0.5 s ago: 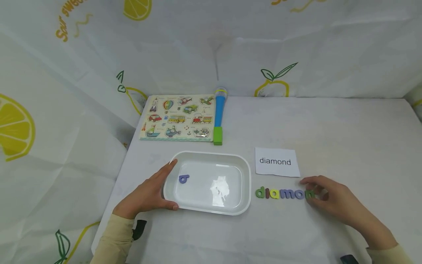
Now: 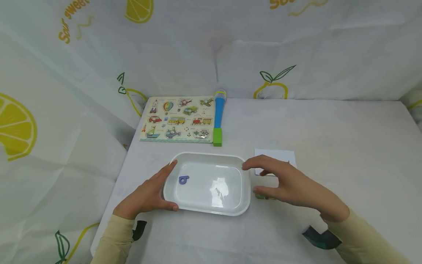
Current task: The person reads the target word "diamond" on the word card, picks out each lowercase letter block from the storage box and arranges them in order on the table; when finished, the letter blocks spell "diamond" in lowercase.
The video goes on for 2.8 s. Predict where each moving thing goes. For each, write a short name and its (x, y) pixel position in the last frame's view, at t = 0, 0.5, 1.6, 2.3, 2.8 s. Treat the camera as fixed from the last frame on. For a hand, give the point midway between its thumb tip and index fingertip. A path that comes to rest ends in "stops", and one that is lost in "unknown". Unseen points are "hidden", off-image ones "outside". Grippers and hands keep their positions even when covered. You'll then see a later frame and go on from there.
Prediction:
purple letter d block: (184, 179) (184, 179) (185, 186) (263, 162) (326, 190)
right hand: (252, 183) (192, 195) (185, 192) (263, 163) (325, 187)

